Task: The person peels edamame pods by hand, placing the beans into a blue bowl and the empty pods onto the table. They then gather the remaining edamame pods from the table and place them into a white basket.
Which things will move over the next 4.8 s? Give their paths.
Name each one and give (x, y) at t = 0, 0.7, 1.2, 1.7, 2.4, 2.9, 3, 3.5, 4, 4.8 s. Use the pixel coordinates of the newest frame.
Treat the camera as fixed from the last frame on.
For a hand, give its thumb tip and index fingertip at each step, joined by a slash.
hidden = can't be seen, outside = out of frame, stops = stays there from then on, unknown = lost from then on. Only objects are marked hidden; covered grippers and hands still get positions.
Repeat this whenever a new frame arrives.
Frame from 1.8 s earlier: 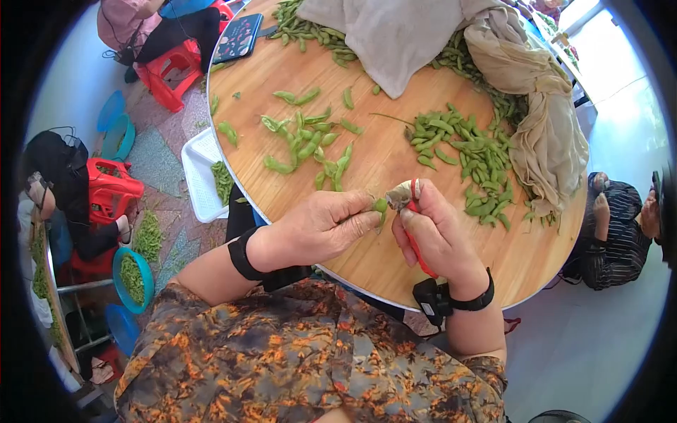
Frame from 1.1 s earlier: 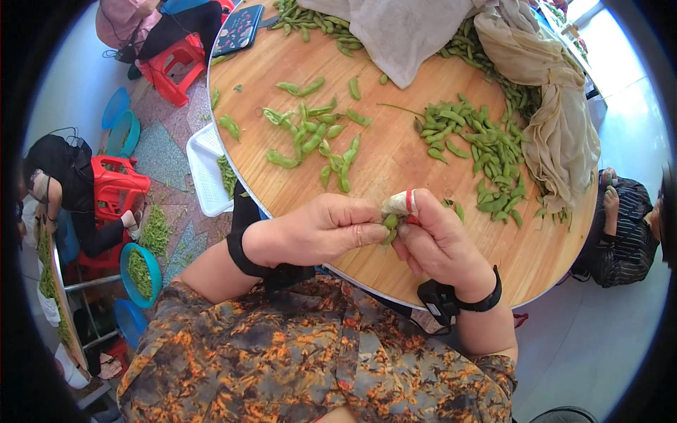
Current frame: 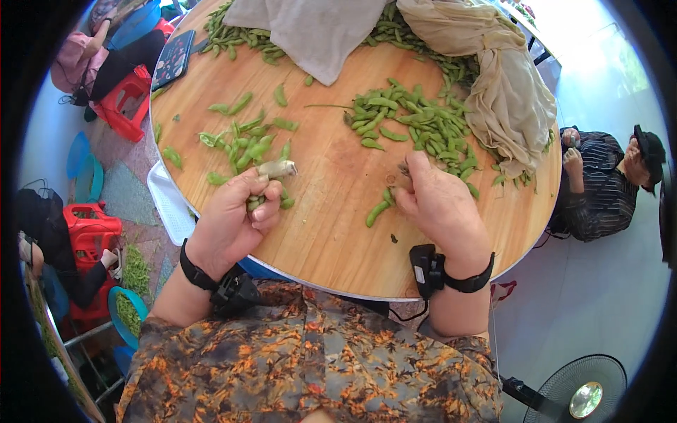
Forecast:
small red-handled knife: hidden (373, 229) (370, 237) (374, 252) (360, 214) (359, 231) (353, 234) (356, 214) (360, 213) (366, 210)
green edamame pod: (377, 213) (328, 211) (336, 201) (339, 217) (330, 225) (317, 221) (313, 225) (321, 199) (310, 140) (310, 140)
green edamame pod: hidden hidden hidden hidden hidden (390, 196) (390, 196) (390, 196) (374, 217) (336, 210)
left hand: (264, 171)/(277, 172) (326, 208)/(336, 227) (326, 218)/(324, 223) (321, 226)/(319, 239) (327, 229)/(333, 254) (331, 226)/(338, 239) (326, 234)/(337, 245) (291, 230)/(308, 230) (307, 208)/(321, 209) (332, 222)/(341, 234)
right hand: (406, 183)/(413, 170) (348, 222)/(342, 205) (353, 213)/(345, 208) (353, 219)/(338, 212) (343, 222)/(345, 208) (339, 232)/(342, 199) (339, 237)/(328, 209) (330, 222)/(339, 189) (396, 190)/(401, 173) (361, 218)/(354, 204)

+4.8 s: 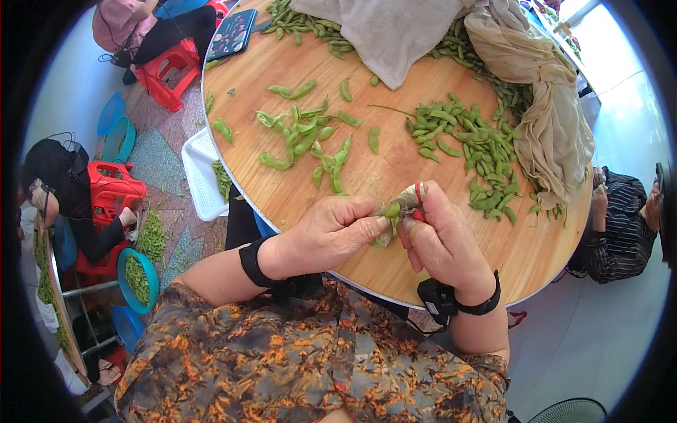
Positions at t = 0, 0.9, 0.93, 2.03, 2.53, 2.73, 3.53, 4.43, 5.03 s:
small red-handled knife: (418, 217) (422, 255) (422, 254) (403, 233) (400, 222) hidden hidden hidden (418, 227)
green edamame pod: (390, 211) (382, 231) (382, 230) (372, 223) (374, 213) (372, 209) (387, 182) (382, 150) (382, 150)
left hand: (385, 223)/(390, 236) (385, 224)/(388, 238) (385, 222)/(388, 238) (374, 230)/(380, 241) (369, 215)/(393, 216) (370, 210)/(395, 212) (360, 199)/(374, 203) (298, 256)/(310, 258) (321, 273)/(313, 287)
right hand: (412, 224)/(406, 209) (407, 222)/(395, 211) (408, 219)/(396, 209) (387, 229)/(393, 211) (387, 224)/(392, 205) (386, 222)/(389, 209) (392, 199)/(402, 185) (409, 210)/(417, 191) (396, 225)/(403, 192)

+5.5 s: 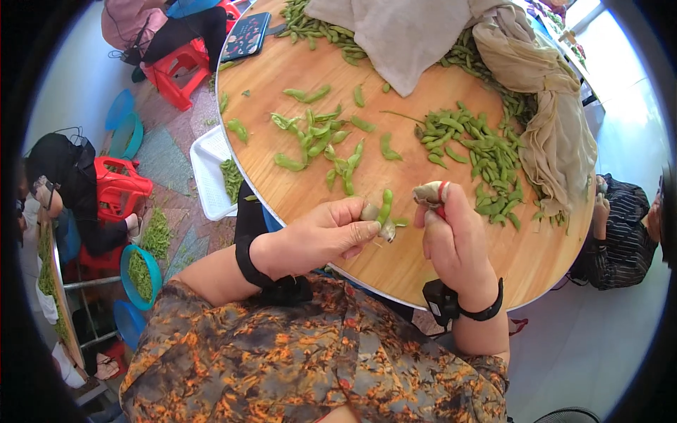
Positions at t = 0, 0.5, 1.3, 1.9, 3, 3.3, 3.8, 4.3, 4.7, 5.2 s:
small red-handled knife: (440, 214) (419, 265) (420, 265) (421, 279) (424, 261) (417, 229) (431, 228) (426, 236) (422, 242) (425, 230)
green edamame pod: (385, 206) (384, 221) (390, 228) (381, 254) (380, 231) (379, 223) (388, 226) (378, 223) (393, 235) (395, 237)
left hand: (379, 225)/(381, 239) (369, 239)/(356, 235) (379, 253)/(379, 252) (379, 248)/(372, 264) (377, 233)/(382, 237) (379, 222)/(381, 235) (380, 234)/(390, 240) (382, 216)/(386, 234) (386, 241)/(394, 252) (384, 243)/(364, 245)
right hand: (420, 217)/(421, 200) (399, 228)/(395, 223) (404, 233)/(395, 225) (391, 245)/(385, 244) (400, 236)/(390, 224) (400, 232)/(405, 211) (411, 226)/(417, 204) (403, 232)/(408, 216) stops

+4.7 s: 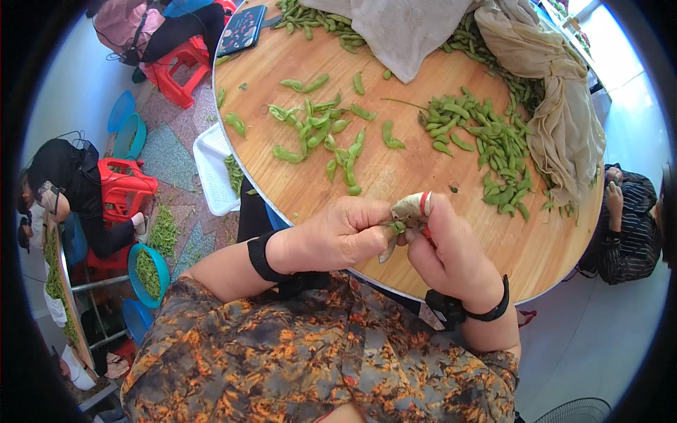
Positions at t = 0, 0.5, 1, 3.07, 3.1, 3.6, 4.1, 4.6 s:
small red-handled knife: (427, 235) (431, 222) hidden (424, 230) (423, 231) (438, 169) (436, 197) (433, 228)
left hand: (390, 235)/(398, 245) (388, 237)/(367, 238) (369, 238)/(386, 234) (373, 194)/(386, 198) (375, 196)/(384, 200) (291, 137)/(312, 149) (350, 172)/(359, 194) (370, 185)/(378, 201)
right hand: (410, 232)/(409, 210) (411, 227)/(409, 205) (379, 243)/(380, 216) (393, 192)/(391, 185) (393, 194)/(390, 187) (422, 165)/(425, 149) (410, 164)/(409, 141) (422, 182)/(418, 171)

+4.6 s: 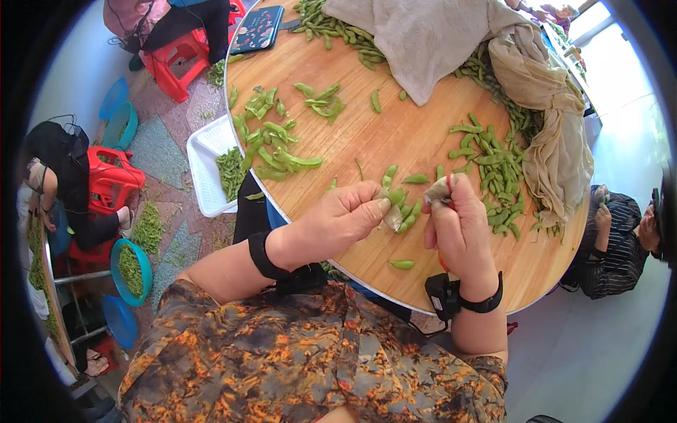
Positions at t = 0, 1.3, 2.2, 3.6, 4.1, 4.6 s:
small red-handled knife: (440, 245) hidden hidden (424, 252) (422, 253) (423, 219)
green edamame pod: (395, 197) (380, 226) hidden (341, 159) stops
green edamame pod: (405, 213) (405, 213) (405, 213) (391, 216) stops
left hand: (387, 203)/(393, 218) (386, 238)/(364, 239) (334, 163)/(349, 177) (382, 234)/(369, 226) (388, 239)/(376, 239) (391, 232)/(371, 230)
right hand: (433, 203)/(430, 192) (397, 230)/(400, 221) (408, 172)/(415, 151) (416, 225)/(400, 220) (411, 222)/(395, 212) (409, 215)/(409, 208)

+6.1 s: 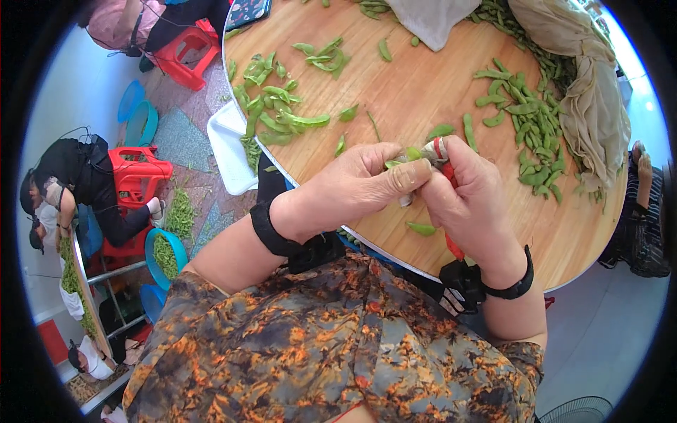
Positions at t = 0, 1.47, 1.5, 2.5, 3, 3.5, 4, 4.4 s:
small red-handled knife: (450, 201) (450, 170) (458, 169) (456, 167) (454, 165) (430, 178) (427, 179) (445, 213)
green edamame pod: (404, 159) (388, 130) stops
green edamame pod: hidden (418, 168) (418, 168) (405, 164) (398, 162) (404, 169) (402, 178) hidden
left hand: (415, 167)/(415, 185) (342, 116)/(360, 136) (351, 122)/(368, 146) (348, 127)/(364, 151) (389, 167)/(393, 187) (393, 182)/(389, 177) (389, 173)/(385, 190) (373, 157)/(368, 187)
right hand: (430, 172)/(432, 174) (422, 161)/(422, 137) (430, 159)/(431, 130) (413, 149)/(408, 124) (430, 168)/(434, 151) (420, 183)/(417, 165) (418, 181)/(410, 168) (422, 153)/(420, 144)

